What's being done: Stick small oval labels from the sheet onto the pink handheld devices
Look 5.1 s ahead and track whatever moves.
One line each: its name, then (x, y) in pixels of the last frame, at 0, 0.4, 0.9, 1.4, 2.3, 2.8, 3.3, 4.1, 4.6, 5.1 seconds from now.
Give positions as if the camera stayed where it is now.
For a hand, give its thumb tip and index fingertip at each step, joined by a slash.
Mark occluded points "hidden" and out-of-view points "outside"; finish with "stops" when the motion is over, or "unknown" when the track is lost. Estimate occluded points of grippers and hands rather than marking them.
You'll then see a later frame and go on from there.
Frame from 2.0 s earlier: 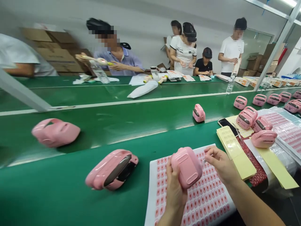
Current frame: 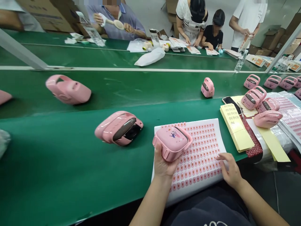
pink handheld device with handle: (172, 142) (172, 147) (177, 145) (181, 148) (182, 148) (183, 150) (180, 148) (204, 166) (203, 165) (202, 165)
left hand: (158, 138)/(164, 131) (158, 142)/(162, 135) (159, 148)/(170, 136) (163, 150)/(177, 138) (168, 152)/(181, 140) (171, 150)/(183, 135) (165, 152)/(173, 139) (200, 181)/(197, 153) (199, 179)/(198, 152) (196, 179)/(195, 153)
right hand: (221, 163)/(218, 156) (225, 171)/(220, 166) (217, 153)/(222, 140) (194, 146)/(204, 133) (194, 146)/(199, 131) (196, 141)/(207, 123) (223, 173)/(216, 164) (210, 162)/(207, 139) (208, 159)/(204, 140) (209, 157)/(203, 143)

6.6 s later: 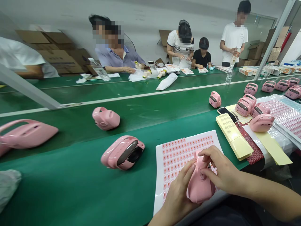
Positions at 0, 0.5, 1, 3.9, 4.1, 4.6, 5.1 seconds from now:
pink handheld device with handle: (201, 178) (199, 178) (197, 179) (197, 98) stops
pink handheld device with handle: (106, 118) (106, 118) (106, 118) (183, 162) (174, 158) (179, 156) (186, 148)
left hand: (200, 192)/(195, 166) (199, 194)/(198, 170) (203, 199)/(197, 174) (164, 165)/(173, 153) (151, 160)/(161, 149) (162, 151)/(171, 145) (180, 146)/(180, 139)
right hand: (205, 167)/(197, 157) (208, 164)/(204, 144) (200, 156)/(196, 143) (218, 128)/(221, 127) (230, 126)/(232, 129) (228, 128)/(230, 130) (198, 144)/(201, 146)

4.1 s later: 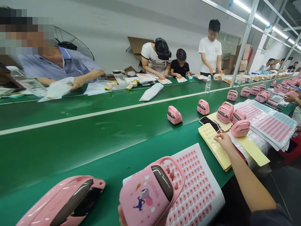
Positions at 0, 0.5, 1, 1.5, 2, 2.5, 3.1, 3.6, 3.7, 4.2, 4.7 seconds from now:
pink handheld device with handle: (150, 193) (157, 191) (167, 181) (166, 182) (165, 181) (163, 182) (158, 184) (159, 184) (162, 183) (164, 187) (165, 189)
left hand: (116, 205)/(133, 183) (132, 188)/(146, 175) (156, 176)/(157, 164) (155, 178)/(153, 166) (154, 178)/(152, 166) (150, 176)/(153, 167) (142, 192)/(149, 171) (144, 189)/(153, 170) (144, 194)/(154, 171) (148, 195)/(159, 177) (148, 197)/(159, 178)
right hand: (214, 137)/(216, 139) (212, 139)/(215, 141) (179, 169)/(184, 169) (172, 175)/(178, 175) (172, 174)/(176, 174) (181, 172)/(178, 175) (217, 210)/(207, 206) (196, 180)/(199, 164) (187, 178)/(193, 161) (181, 175)/(191, 160) (181, 176)/(189, 164)

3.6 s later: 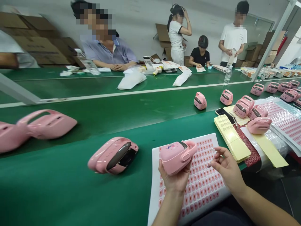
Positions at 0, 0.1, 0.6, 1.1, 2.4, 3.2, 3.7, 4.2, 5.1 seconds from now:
pink handheld device with handle: (177, 157) (180, 157) (185, 159) (185, 160) (184, 163) (178, 174) (186, 174) (199, 183) (195, 182)
left hand: (165, 158)/(172, 145) (165, 162)/(173, 146) (169, 163)/(179, 151) (170, 165)/(179, 152) (171, 169)/(186, 148) (162, 178)/(167, 161) (172, 186)/(166, 161) (194, 201)/(195, 168) (196, 199)/(193, 166)
right hand: (210, 161)/(214, 149) (203, 157)/(209, 144) (198, 153)/(207, 144) (198, 154)/(205, 146) (200, 165)/(204, 154) (217, 183)/(213, 165) (222, 176)/(226, 159) (205, 180)/(200, 152) (207, 181)/(202, 161)

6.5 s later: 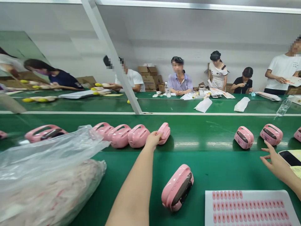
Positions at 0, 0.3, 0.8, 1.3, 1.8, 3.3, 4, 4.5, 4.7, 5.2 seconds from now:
pink handheld device with handle: (163, 133) (184, 120) (246, 182) outside outside outside outside outside outside (260, 219)
left hand: (164, 127)/(164, 127) (188, 134)/(187, 133) (262, 222)/(263, 215) outside/(265, 225) (219, 211)/(229, 191) outside/(247, 199) (269, 223)/(244, 196) (247, 207)/(247, 197) (236, 203)/(244, 191) (232, 202)/(236, 185)
right hand: (260, 155)/(263, 141) (245, 163)/(247, 140) (257, 202)/(249, 170) (289, 225)/(271, 188) outside outside outside outside outside outside

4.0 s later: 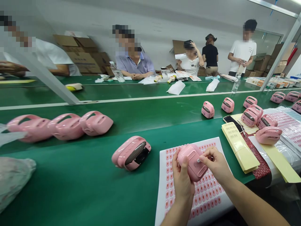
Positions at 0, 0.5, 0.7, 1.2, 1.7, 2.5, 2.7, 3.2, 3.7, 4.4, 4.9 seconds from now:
pink handheld device with handle: (192, 162) (192, 160) (193, 160) (187, 158) (192, 162) (193, 163) (192, 164) (194, 166) (185, 165) (208, 181) (207, 181)
left hand: (184, 154)/(179, 149) (177, 153)/(183, 149) (176, 155)/(185, 148) (173, 156)/(182, 147) (179, 162)/(188, 150) (183, 163)/(191, 152) (181, 165)/(192, 152) (185, 165)/(190, 153) (168, 167)/(178, 156) (191, 193)/(187, 162) (196, 201)/(192, 169)
right hand: (198, 157)/(201, 161) (213, 157)/(211, 155) (224, 173)/(222, 161) (223, 205)/(216, 195) (205, 159)/(213, 148) (202, 159)/(207, 143) (205, 163)/(208, 149) (206, 158)/(213, 138) (220, 207)/(210, 196) (214, 177)/(207, 150) (214, 177)/(202, 150)

